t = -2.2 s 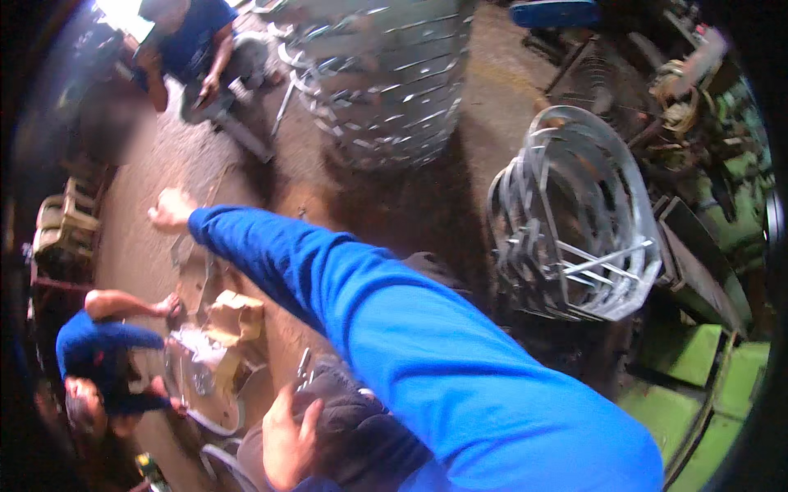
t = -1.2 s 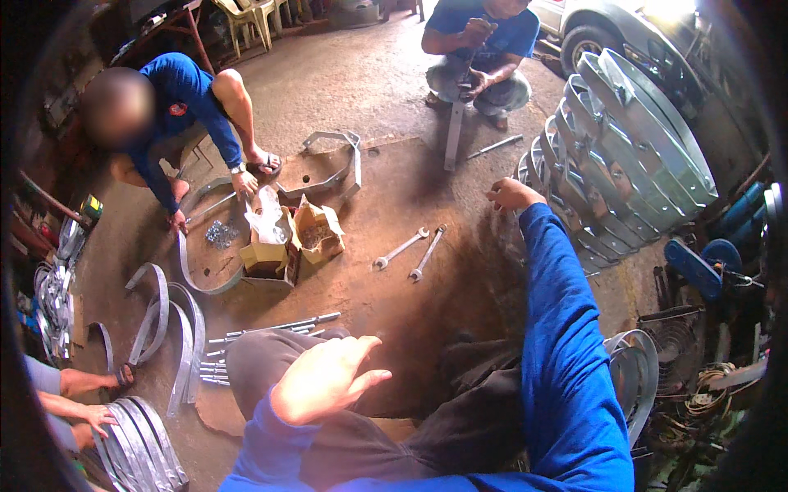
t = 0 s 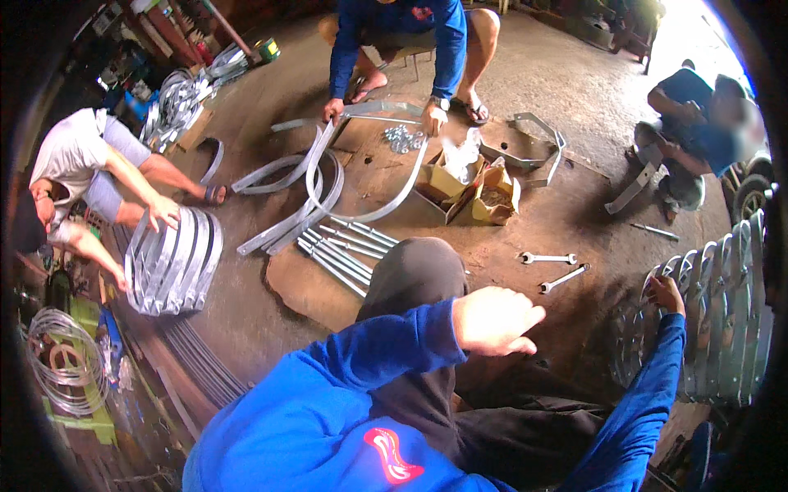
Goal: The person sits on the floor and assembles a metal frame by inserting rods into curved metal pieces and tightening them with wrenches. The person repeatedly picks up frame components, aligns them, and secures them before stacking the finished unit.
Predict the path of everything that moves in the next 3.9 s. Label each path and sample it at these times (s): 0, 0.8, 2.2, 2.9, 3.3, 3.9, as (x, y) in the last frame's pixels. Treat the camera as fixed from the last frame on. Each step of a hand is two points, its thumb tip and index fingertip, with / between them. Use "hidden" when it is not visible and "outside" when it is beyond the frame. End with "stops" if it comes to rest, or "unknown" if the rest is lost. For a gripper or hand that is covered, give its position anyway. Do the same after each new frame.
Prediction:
U-shaped metal frame with cross rod: (367, 157) (352, 223) (548, 340) (547, 276) stops
left hand: (534, 349)/(536, 318) (355, 308)/(347, 301) (563, 287)/(540, 263) (624, 230)/(603, 218) (530, 252)/(530, 227) (402, 247)/(406, 249)
right hand: (653, 277)/(649, 286) (632, 318)/(634, 320) (554, 471)/(546, 468) (503, 469)/(498, 470) (501, 467)/(498, 467) (537, 393)/(534, 395)

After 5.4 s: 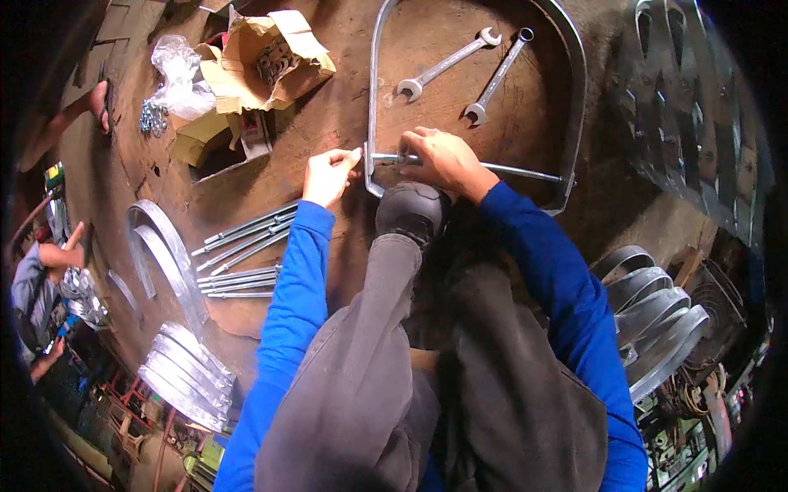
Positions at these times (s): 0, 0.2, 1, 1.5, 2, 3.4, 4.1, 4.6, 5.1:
U-shaped metal frame with cross rod: (475, 108) (470, 108) (478, 108) (475, 114) (476, 110) (458, 101) (465, 108) (476, 114) (478, 114)
right hand: (407, 166)/(412, 150) (403, 165)/(409, 152) (393, 154)/(403, 141) (394, 155)/(408, 139) (394, 153)/(407, 139) (390, 150)/(401, 139) (381, 150)/(397, 137) (401, 126)/(410, 124) (546, 200)/(551, 174)

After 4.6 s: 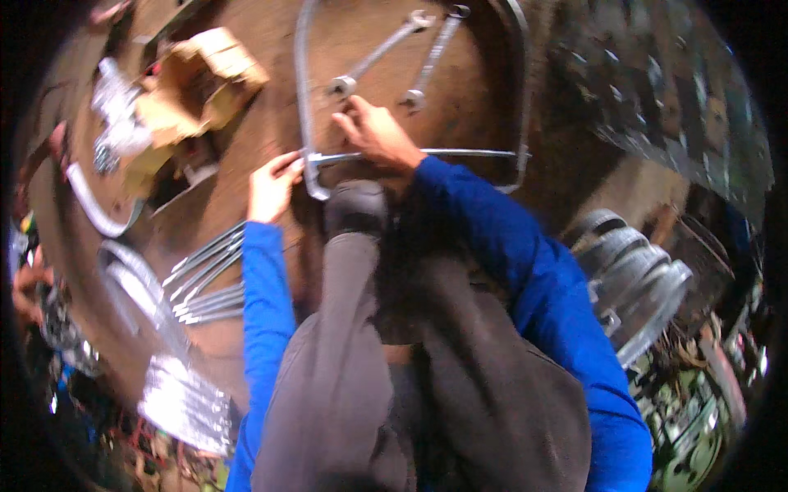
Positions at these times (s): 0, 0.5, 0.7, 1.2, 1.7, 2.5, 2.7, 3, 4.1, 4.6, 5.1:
left hand: (300, 163)/(299, 155) (307, 165)/(288, 158) (307, 164)/(285, 162) (299, 159)/(280, 161) (295, 159)/(277, 163) (271, 153)/(273, 159) (279, 160)/(280, 165) (282, 165)/(287, 166) (287, 162)/(290, 163) (316, 171)/(295, 142) (316, 171)/(312, 154)
right hand: (337, 124)/(348, 119) (501, 175)/(503, 147) (496, 185)/(503, 159) (516, 167)/(519, 154) (509, 148)/(501, 155) (517, 148)/(502, 154) (519, 154)/(507, 155) (523, 155)/(517, 155) (525, 155)/(531, 142) (512, 164)/(515, 147) unknown

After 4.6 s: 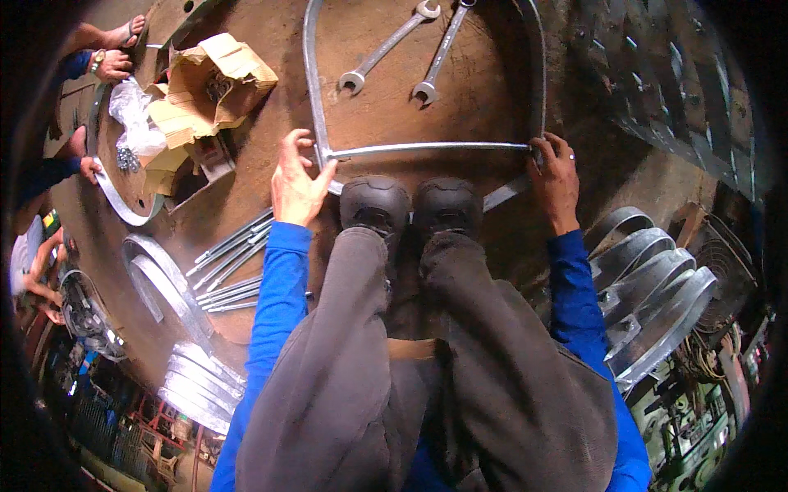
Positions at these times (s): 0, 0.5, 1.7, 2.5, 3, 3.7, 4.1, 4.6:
left hand: (332, 165)/(311, 136) (333, 165)/(329, 149) (330, 171)/(327, 136) (329, 168)/(329, 142) (327, 161)/(313, 132) (314, 145)/(319, 166) (312, 148)/(318, 164) (308, 148)/(316, 163)

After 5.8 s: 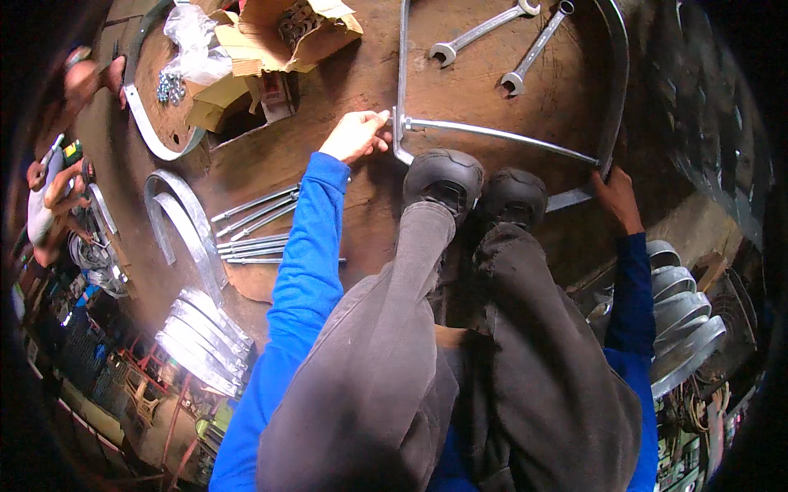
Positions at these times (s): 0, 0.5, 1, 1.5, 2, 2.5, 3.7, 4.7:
left hand: (387, 116)/(390, 126) (387, 122)/(389, 121) (396, 123)/(396, 118) (394, 111)/(393, 126) (381, 108)/(372, 108) (376, 116)/(377, 118) (365, 114)/(372, 114) (367, 116)/(373, 117)
right hand: (593, 171)/(602, 172) (594, 175)/(605, 175) (597, 175)/(605, 170) (596, 177)/(604, 172) (594, 173)/(621, 155) (530, 150)/(531, 139) (523, 143)/(528, 133) (528, 148)/(528, 133)

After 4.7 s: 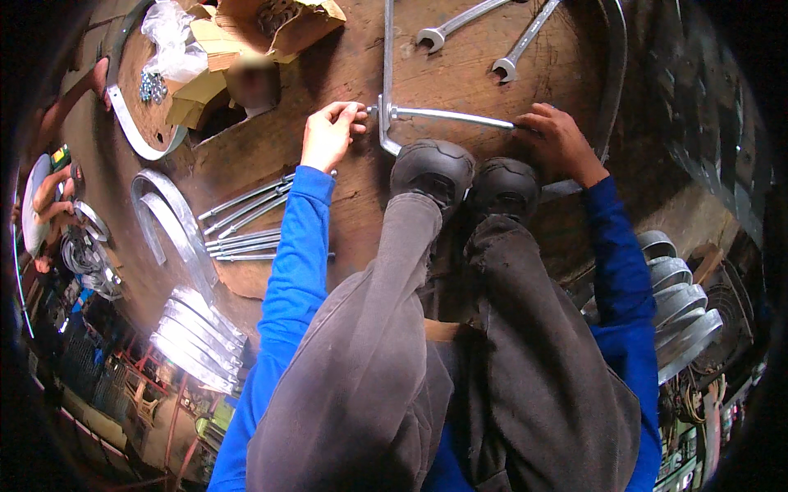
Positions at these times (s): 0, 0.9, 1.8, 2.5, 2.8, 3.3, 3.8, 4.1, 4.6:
left hand: (354, 106)/(360, 107) (475, 132)/(471, 119) (493, 119)/(491, 120) (382, 80)/(367, 82) (365, 107)/(363, 105) (363, 110)/(365, 115) (357, 111)/(359, 114) (354, 113)/(354, 109) (350, 114)/(350, 109)
right hand: (522, 137)/(522, 122) (522, 138)/(521, 124) (526, 138)/(529, 125) (606, 133)/(615, 125) (607, 160)/(607, 151) (605, 162)/(604, 153) (595, 158)/(594, 153) (592, 149)/(589, 149) (582, 137)/(571, 148)

